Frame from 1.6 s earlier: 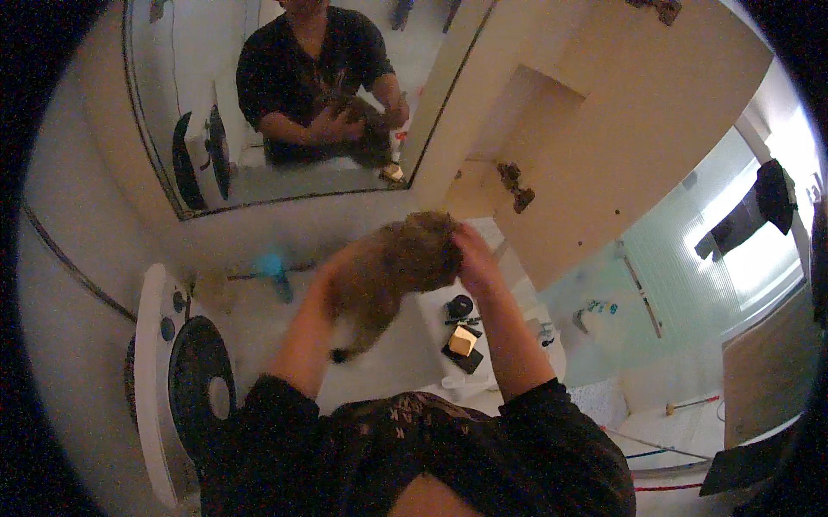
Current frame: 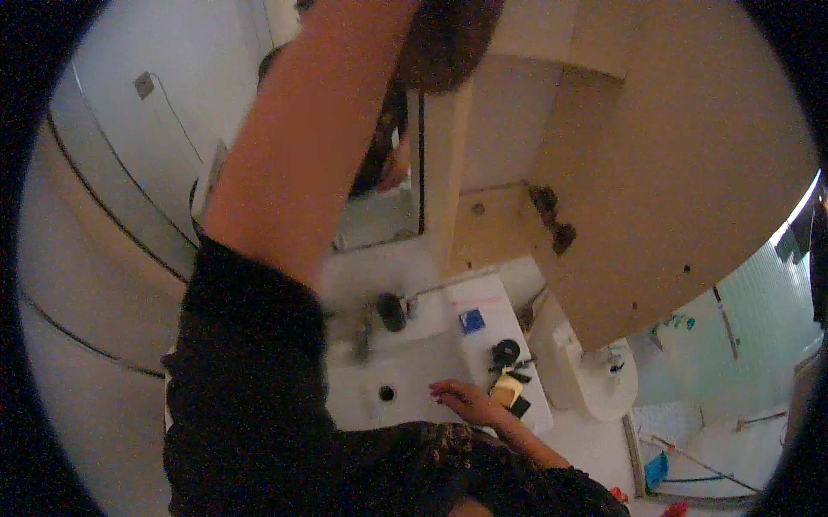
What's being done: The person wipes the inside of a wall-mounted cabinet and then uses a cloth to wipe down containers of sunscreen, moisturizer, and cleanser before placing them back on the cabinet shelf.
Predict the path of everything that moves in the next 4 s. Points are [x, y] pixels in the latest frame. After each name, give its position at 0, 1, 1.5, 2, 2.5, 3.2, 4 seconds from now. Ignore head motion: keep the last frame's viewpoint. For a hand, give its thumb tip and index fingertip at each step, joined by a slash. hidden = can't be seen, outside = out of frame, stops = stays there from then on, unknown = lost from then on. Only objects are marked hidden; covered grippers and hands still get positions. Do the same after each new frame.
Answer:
brown cloth: [446, 41] [432, 306] [418, 382] [448, 395] [417, 362] [393, 397] [414, 415]
white and blue sunscreen tube: [375, 412] [375, 412] [375, 412] [367, 407] [358, 403] [287, 400] [295, 426]
left hand: outside [415, 283]/[422, 269] [398, 386]/[401, 384] [383, 384]/[368, 370] [384, 383]/[404, 380] [328, 347]/[346, 355] [317, 353]/[332, 359]
right hand: [442, 401]/[434, 389] [470, 353]/[466, 341] [432, 368]/[420, 364] [467, 385]/[461, 380] [418, 377]/[419, 367] [400, 391]/[393, 369] [395, 415]/[403, 391]

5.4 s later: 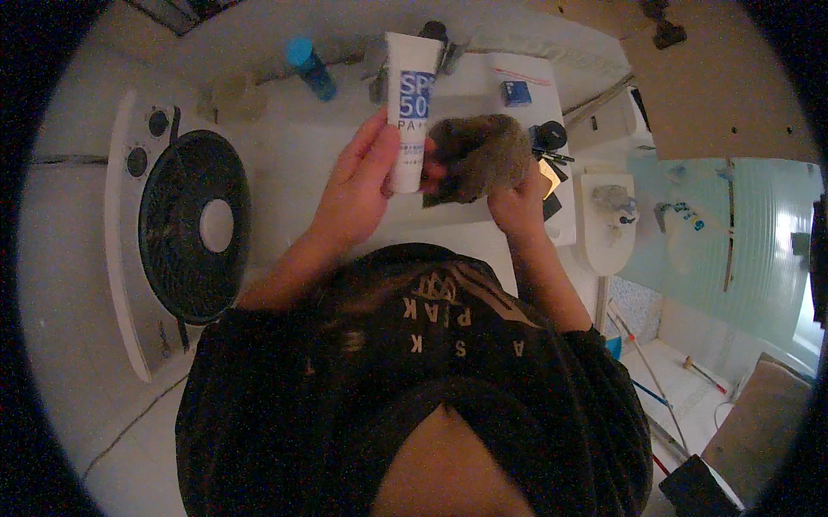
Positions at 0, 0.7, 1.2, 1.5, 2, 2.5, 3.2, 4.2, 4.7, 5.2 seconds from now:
brown cloth: [477, 156] [456, 112] [492, 145] [462, 134] [502, 142] [512, 131] [521, 136] [466, 119] [473, 129] [474, 170]
white and blue sunscreen tube: [411, 110] [444, 143] [476, 130] [429, 184] [473, 153] [482, 160] [433, 126] [469, 165] [455, 163] [433, 134]
left hand: [395, 131]/[413, 117] [428, 140]/[438, 151] [451, 173]/[446, 127] [441, 184]/[445, 141] [449, 196]/[448, 158] [466, 213]/[464, 154] [438, 171]/[443, 98] [461, 206]/[456, 135] [457, 177]/[454, 130] [414, 124]/[436, 116]
right hand: [478, 167]/[477, 138] [484, 94]/[479, 83] [526, 105]/[493, 95] [474, 124]/[485, 108] [526, 106]/[510, 92] [540, 98]/[517, 89] [578, 112]/[546, 95] [488, 95]/[484, 80] [477, 104]/[466, 96] [491, 141]/[468, 119]

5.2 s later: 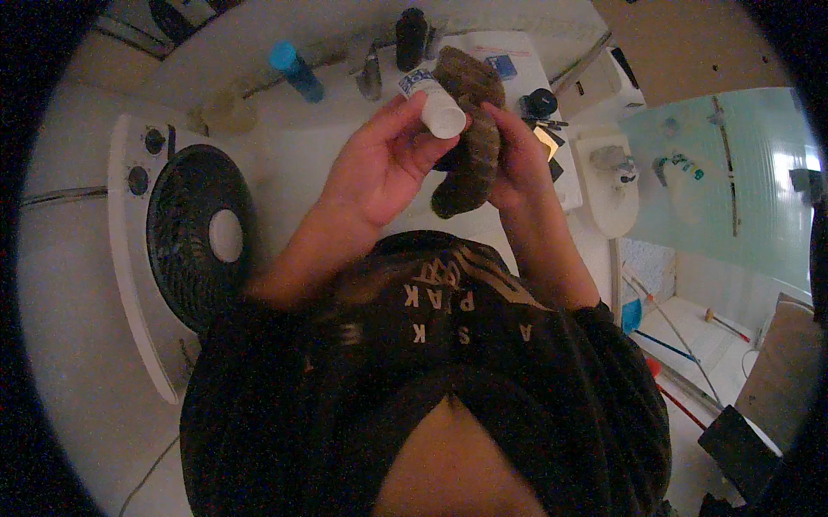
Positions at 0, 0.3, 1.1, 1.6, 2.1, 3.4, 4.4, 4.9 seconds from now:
brown cloth: [475, 136] [445, 127] [448, 115] [485, 124] [503, 119] [472, 150] [488, 126] [528, 105]
white and blue sunscreen tube: [432, 102] [407, 94] [412, 99] [439, 93] [477, 81] [435, 90] [471, 63] [524, 52]
left hand: [411, 97]/[431, 89] [404, 105]/[413, 91] [413, 112]/[435, 104] [443, 106]/[457, 99] [488, 126]/[458, 76] [447, 151]/[447, 130] [476, 81]/[471, 60] [521, 74]/[516, 40]
right hand: [487, 106]/[460, 89] [440, 131]/[433, 89] [463, 130]/[455, 94] [494, 120]/[491, 90] [508, 100]/[499, 76] [481, 96]/[457, 89] [498, 117]/[496, 101] [513, 79]/[521, 63]

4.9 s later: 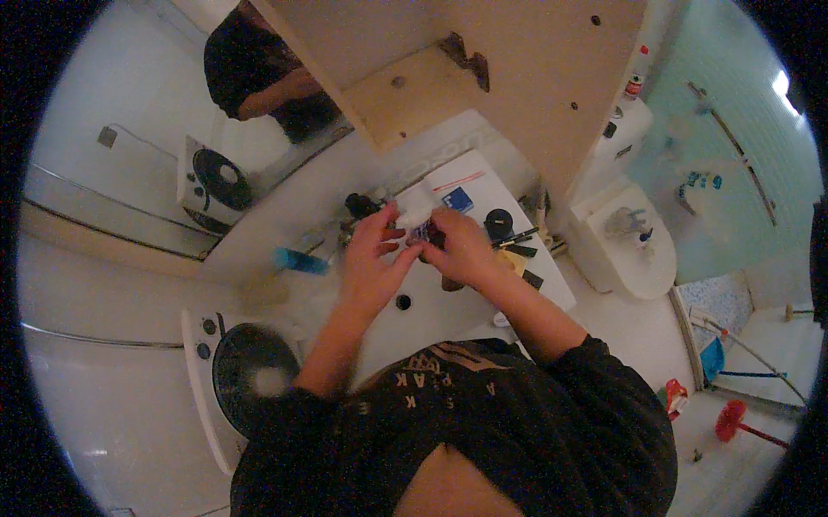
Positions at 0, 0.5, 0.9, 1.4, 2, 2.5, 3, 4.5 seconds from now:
brown cloth: [442, 258] [428, 148] [417, 159] [422, 160] [420, 173] [434, 230] [456, 293] [379, 313]
white and blue sunscreen tube: [417, 217] [383, 85] [368, 91] [371, 88] hidden hidden hidden hidden
blue bottle with shiny cap: [301, 261] [301, 261] [301, 261] [301, 261] [301, 261] [301, 261] [300, 265] [357, 346]
left hand: [412, 244]/[400, 215] [395, 283]/[392, 264] [391, 291]/[390, 275] [386, 294]/[386, 279] [376, 303]/[372, 288] [323, 269]/[289, 273] [324, 262]/[306, 262] [387, 354]/[372, 318]
right hand: [418, 244]/[427, 221] [381, 109]/[399, 95] [367, 111]/[377, 93] [371, 112]/[381, 96] [373, 114]/[377, 101] [445, 174]/[442, 169] [434, 293]/[428, 262] [381, 306]/[369, 291]

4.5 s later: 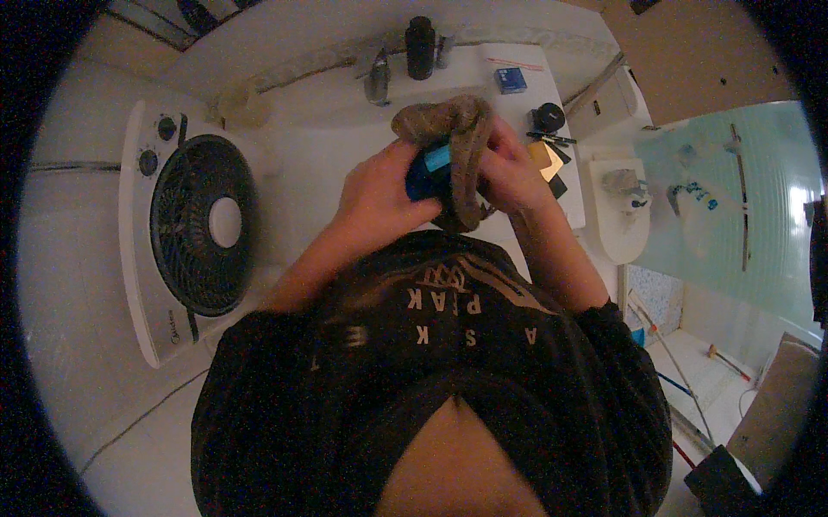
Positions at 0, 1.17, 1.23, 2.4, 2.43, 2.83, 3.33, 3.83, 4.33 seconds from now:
brown cloth: [455, 142] [471, 136] [479, 142] [526, 147] [522, 140] [549, 128] [546, 114] [556, 130] [556, 116]
blue bottle with shiny cap: [431, 172] [435, 189] [442, 188] [466, 178] [463, 173] [488, 157] [496, 140] [508, 142] [512, 155]
left hand: [436, 200]/[426, 151] [470, 204]/[455, 134] [459, 220]/[464, 154] [460, 216]/[485, 182] [466, 215]/[481, 176] [473, 203]/[474, 158] [483, 202]/[469, 141] [485, 201]/[482, 153] [480, 223]/[476, 147]
right hand: [467, 133]/[449, 112] [468, 176]/[439, 99] [484, 190]/[436, 105] [532, 100]/[516, 61] [526, 96]/[516, 61] [566, 88]/[546, 54] [555, 80]/[552, 60] [575, 71]/[563, 56] [576, 65]/[545, 56]

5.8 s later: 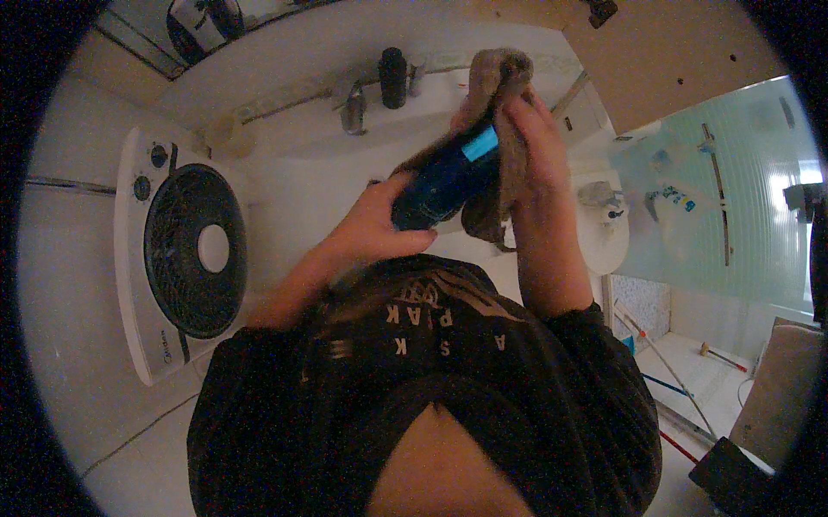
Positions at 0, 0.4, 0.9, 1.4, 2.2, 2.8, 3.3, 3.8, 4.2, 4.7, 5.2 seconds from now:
brown cloth: [502, 142] [496, 139] [437, 157] [481, 179] [467, 204] [453, 209] [461, 163] [425, 140] [476, 219] [428, 230] [401, 204]
blue bottle with shiny cap: [450, 177] [442, 141] [422, 114] [472, 123] [481, 132] [470, 123] [480, 97] [469, 90] [423, 136] [411, 116] [420, 104]
left hand: [426, 238]/[423, 192] [443, 212]/[424, 166] [437, 194]/[407, 139] [446, 235]/[442, 172] [421, 227]/[442, 193] [432, 228]/[455, 190] [435, 200]/[443, 164] [427, 187]/[412, 142] [401, 170]/[440, 84] [428, 161]/[430, 82] [457, 151]/[422, 76]
right hand: [509, 97]/[487, 76] [490, 103]/[473, 76] [423, 159]/[426, 129] [490, 124]/[453, 83] [506, 142]/[456, 96] [487, 128]/[454, 81] [474, 120]/[451, 86] [441, 131]/[450, 89] [454, 198]/[403, 117] [429, 176]/[396, 126] [401, 172]/[422, 85]

